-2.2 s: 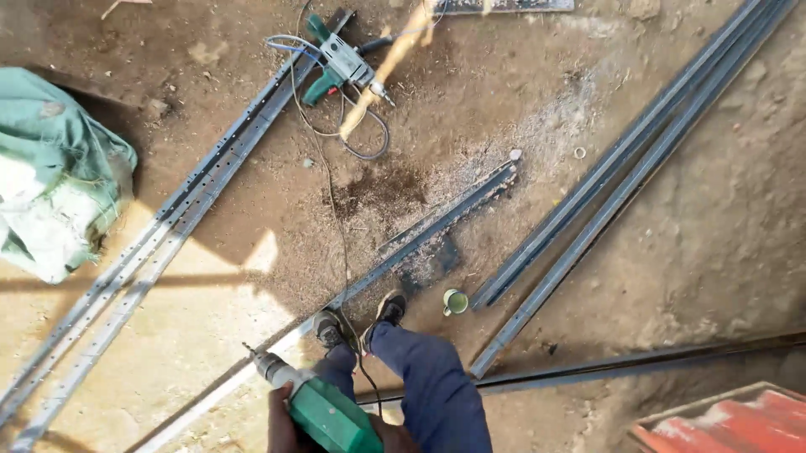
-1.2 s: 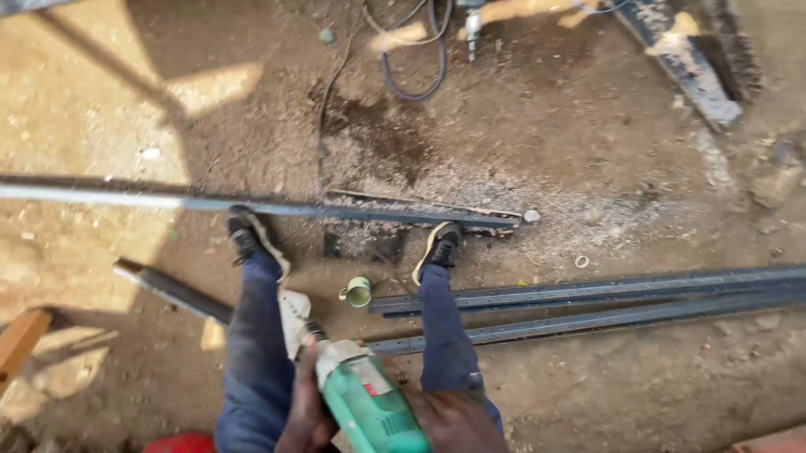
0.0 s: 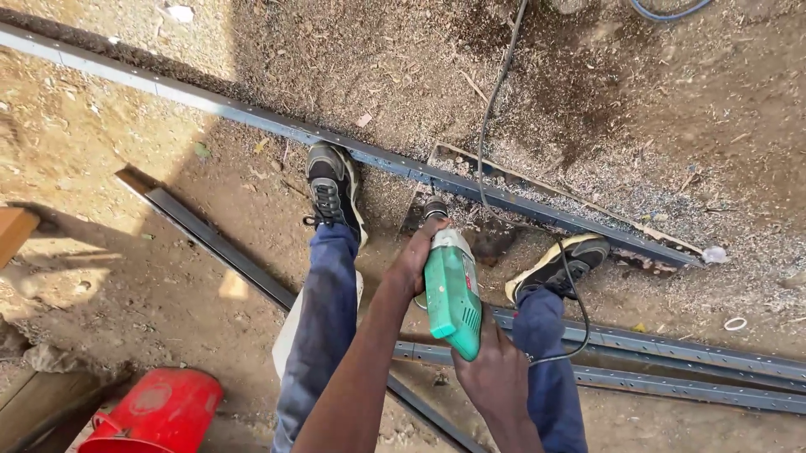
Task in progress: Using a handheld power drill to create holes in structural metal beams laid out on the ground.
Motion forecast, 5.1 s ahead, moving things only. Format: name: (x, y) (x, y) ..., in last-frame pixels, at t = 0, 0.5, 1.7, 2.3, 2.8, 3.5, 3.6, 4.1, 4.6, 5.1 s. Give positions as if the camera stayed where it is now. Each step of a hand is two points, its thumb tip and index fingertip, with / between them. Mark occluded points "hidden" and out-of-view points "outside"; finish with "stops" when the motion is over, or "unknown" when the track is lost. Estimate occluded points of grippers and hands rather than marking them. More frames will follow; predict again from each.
green corded power drill: (451, 284) (421, 273) (447, 258) (447, 258) (445, 255) (450, 253) (449, 253) (447, 252) stops
left hand: (446, 222)/(457, 242) (377, 281)/(380, 273) (396, 284)/(402, 272) (396, 276)/(402, 265) (404, 274)/(408, 263) (404, 265)/(408, 258) (404, 264)/(409, 256) (399, 261)/(406, 255) (400, 257)/(405, 253) (389, 254)/(396, 247)
right hand: (453, 348)/(485, 304) (425, 342)/(444, 310) (466, 331)/(477, 300) (454, 330)/(473, 300) (443, 328)/(463, 299) (453, 323)/(468, 295) (454, 323)/(466, 294) (455, 320)/(461, 304) (452, 319)/(462, 303) (453, 316)/(463, 295)

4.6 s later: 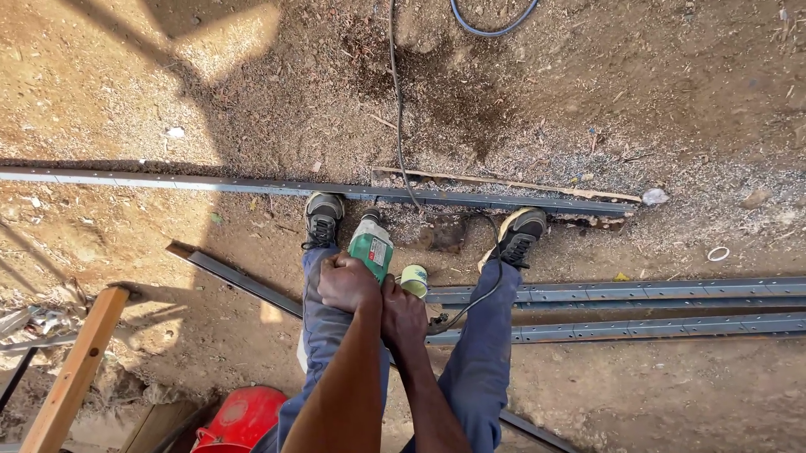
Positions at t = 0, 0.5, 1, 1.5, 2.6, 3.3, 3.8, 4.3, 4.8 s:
green corded power drill: (370, 250) (371, 248) (372, 247) (371, 250) (381, 286) (493, 352) (423, 280) (416, 271) (415, 269)
left hand: (338, 263)/(344, 260) (333, 262)/(340, 256) (331, 261)/(338, 256) (330, 264)/(336, 258) (358, 290)/(364, 279) (488, 342)/(484, 329) (427, 283)/(409, 271) (417, 271)/(396, 258) (418, 272)/(397, 256)
right hand: (381, 299)/(389, 286) (381, 296)/(388, 281) (381, 294)/(388, 277) (382, 296)/(389, 278) (386, 343)/(400, 311) (530, 396)/(519, 354) (448, 334)/(451, 293) (431, 325)/(441, 285) (428, 324)/(442, 286)

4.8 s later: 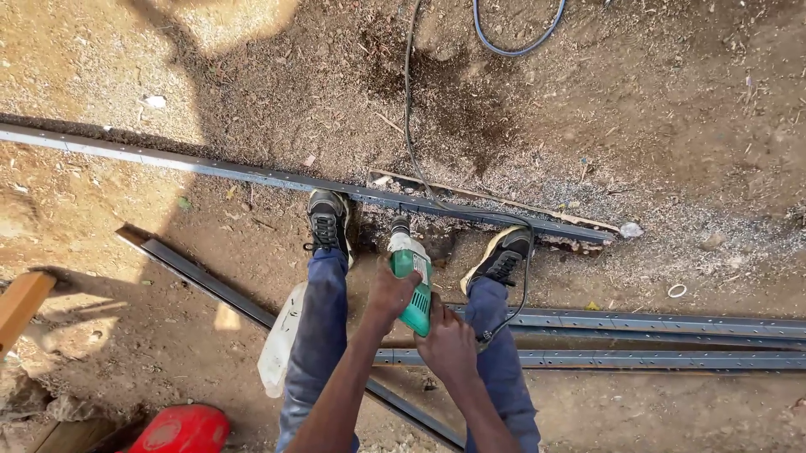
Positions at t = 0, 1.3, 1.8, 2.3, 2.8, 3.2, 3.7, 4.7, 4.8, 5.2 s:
green corded power drill: (411, 272) (414, 263) (418, 258) (416, 262) (412, 261) (411, 260) (411, 257) (411, 249) stops
left hand: (416, 274)/(392, 257) (417, 280)/(417, 275) (409, 275)/(414, 268) (407, 278)/(415, 278) (407, 279)/(413, 278) (407, 279)/(412, 278) (412, 272)/(417, 272) (411, 264)/(415, 265) stops
right hand: (418, 334)/(437, 293) (415, 321)/(429, 298) (408, 317)/(426, 293) (402, 321)/(422, 296) (400, 323)/(421, 298) (400, 324)/(421, 297) (396, 320)/(419, 295) (398, 315)/(420, 291) stops

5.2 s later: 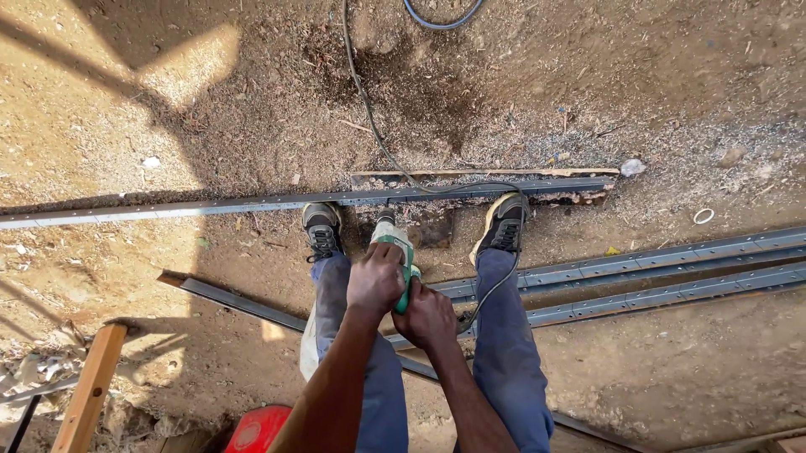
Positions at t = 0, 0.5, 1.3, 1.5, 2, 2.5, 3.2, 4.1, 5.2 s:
green corded power drill: (393, 250) (391, 253) (392, 250) (391, 249) (392, 251) (393, 250) (393, 252) (461, 314) (451, 272)
left hand: (396, 266)/(400, 265) (393, 264)/(399, 266) (395, 263)/(399, 264) (395, 262)/(400, 263) (395, 261)/(399, 263) (393, 262)/(398, 263) (388, 264)/(393, 265) (461, 292)/(474, 297) (463, 254)/(438, 254)
right hand: (395, 311)/(414, 285) (391, 312)/(412, 285) (391, 311)/(412, 284) (391, 310)/(411, 283) (390, 309)/(411, 284) (391, 308)/(410, 283) (393, 311)/(412, 284) (487, 366)/(491, 323) (470, 317)/(478, 280)

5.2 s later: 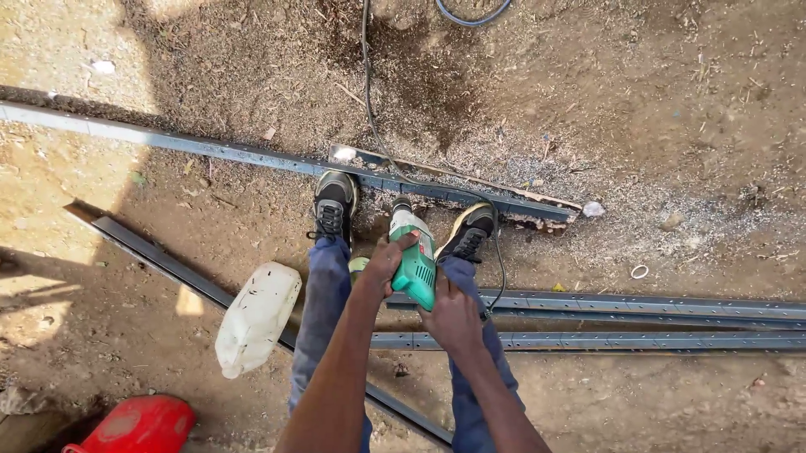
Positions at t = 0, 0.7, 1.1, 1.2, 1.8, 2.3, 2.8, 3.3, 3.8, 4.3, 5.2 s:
green corded power drill: (413, 254) (413, 250) (415, 234) (412, 231) (400, 232) (399, 238) (398, 233) (400, 237) (397, 236) (397, 236) (412, 230)
left hand: (433, 231)/(403, 235) (439, 222)/(404, 229) (400, 220)/(398, 217) (397, 216)/(397, 214) (366, 240)/(378, 236) (370, 237)/(381, 232) (363, 235)/(374, 231) (368, 234)/(375, 231) (363, 235)/(374, 231) (362, 229)/(374, 226) (378, 221)/(383, 219)
right hand: (421, 307)/(438, 270) (419, 302)/(438, 270) (412, 284)/(429, 260) (407, 280)/(424, 261) (400, 291)/(413, 268) (397, 297)/(416, 270) (403, 287)/(418, 260) (408, 294)/(422, 259) (404, 302)/(415, 279) (412, 297)/(413, 277) (427, 284)/(430, 265)

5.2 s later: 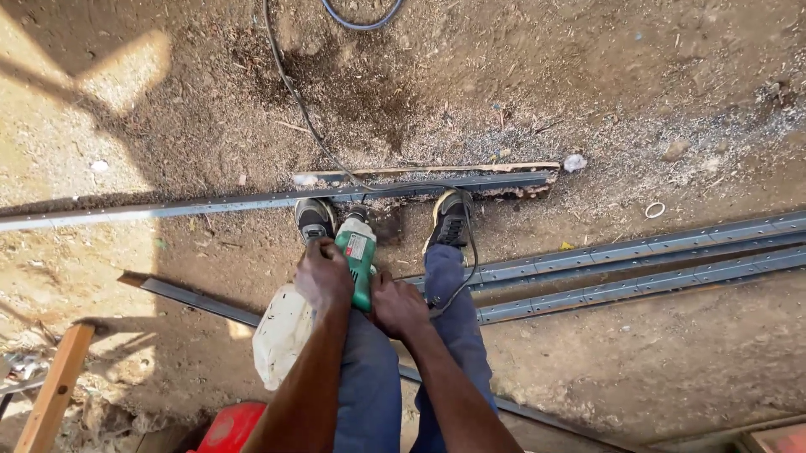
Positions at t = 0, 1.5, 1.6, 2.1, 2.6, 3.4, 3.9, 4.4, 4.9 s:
left hand: (325, 253)/(331, 249) (355, 262)/(357, 260) (362, 266)/(362, 263) (360, 269)/(363, 269) (357, 264)/(361, 263) (354, 263)/(360, 262) (355, 261)/(361, 261) (350, 258)/(359, 259) (343, 257)/(351, 257)
right hand: (372, 303)/(376, 284) (385, 301)/(387, 294) (388, 300)/(389, 293) (388, 299)/(390, 296) (388, 295)/(390, 291) (388, 294)/(390, 290) (388, 296)/(391, 286) (388, 289)/(390, 284) (384, 290)/(385, 282)

